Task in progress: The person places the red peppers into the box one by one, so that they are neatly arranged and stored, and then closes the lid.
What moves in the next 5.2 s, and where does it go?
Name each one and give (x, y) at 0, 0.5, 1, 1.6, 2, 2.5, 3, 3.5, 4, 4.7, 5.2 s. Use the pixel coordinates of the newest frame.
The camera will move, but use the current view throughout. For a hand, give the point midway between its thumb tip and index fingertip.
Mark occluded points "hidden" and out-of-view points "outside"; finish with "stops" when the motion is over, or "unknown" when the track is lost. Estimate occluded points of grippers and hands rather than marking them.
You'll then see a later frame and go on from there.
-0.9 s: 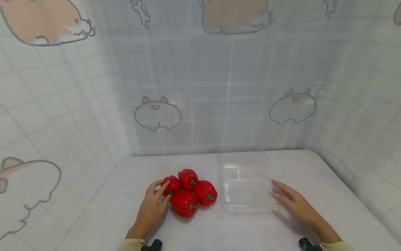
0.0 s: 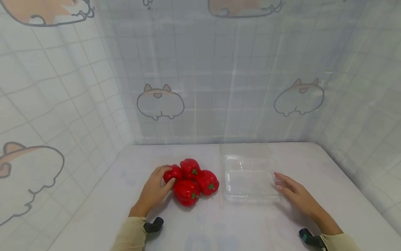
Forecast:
red bell pepper: (173, 174) (172, 175) (173, 174) (171, 173) (167, 170) (165, 169) (166, 167) (175, 160) (185, 156) (200, 153) (208, 154)
left hand: (167, 177) (166, 175) (167, 178) (164, 177) (161, 175) (158, 172) (160, 170) (170, 162) (181, 156) (196, 155) (203, 153)

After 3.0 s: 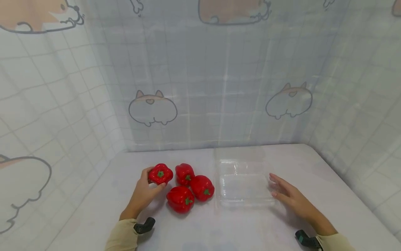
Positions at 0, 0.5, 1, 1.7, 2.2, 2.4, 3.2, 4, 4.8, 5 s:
red bell pepper: (160, 174) (169, 165) (180, 161) (194, 158) (203, 158) (206, 160) (222, 165) (237, 167) (243, 169) (245, 169)
left hand: (154, 177) (164, 168) (175, 162) (190, 160) (198, 157) (202, 157) (219, 161) (232, 167) (239, 167) (241, 168)

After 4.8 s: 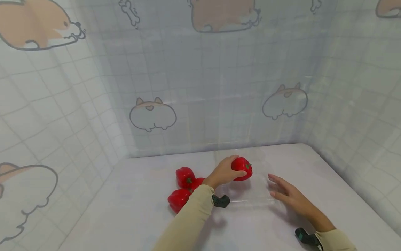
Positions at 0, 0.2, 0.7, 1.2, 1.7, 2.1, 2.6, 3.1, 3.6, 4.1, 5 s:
red bell pepper: (241, 169) (243, 169) (248, 169) (251, 170) (253, 171) stops
left hand: (237, 167) (239, 168) (245, 169) (247, 170) (250, 170) stops

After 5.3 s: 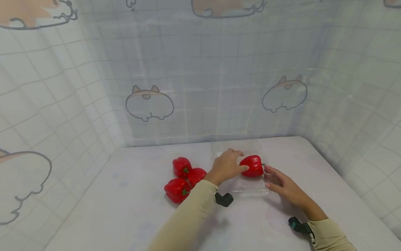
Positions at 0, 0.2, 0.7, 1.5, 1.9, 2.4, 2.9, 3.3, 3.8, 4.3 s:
left hand: (241, 163) (233, 166) (204, 169) (175, 175) (168, 177) (164, 180) (166, 185) (167, 184) (170, 188) (167, 184)

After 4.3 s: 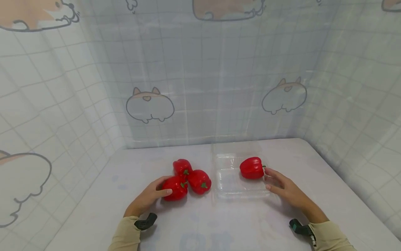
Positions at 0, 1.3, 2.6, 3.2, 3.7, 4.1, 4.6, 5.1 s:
red bell pepper: (175, 188) (175, 177) (188, 167) (191, 162) (201, 157) (212, 157) (220, 158) (225, 159)
left hand: (168, 186) (166, 172) (182, 162) (187, 157) (197, 154) (208, 156) (217, 157) (221, 158)

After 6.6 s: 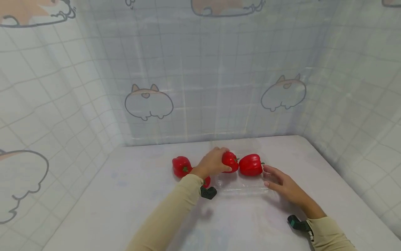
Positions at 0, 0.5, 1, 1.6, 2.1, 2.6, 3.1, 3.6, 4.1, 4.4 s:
left hand: (225, 162) (225, 164) (226, 164) (226, 166) (224, 165) (225, 164) (207, 165) (190, 164) (193, 170) (196, 177)

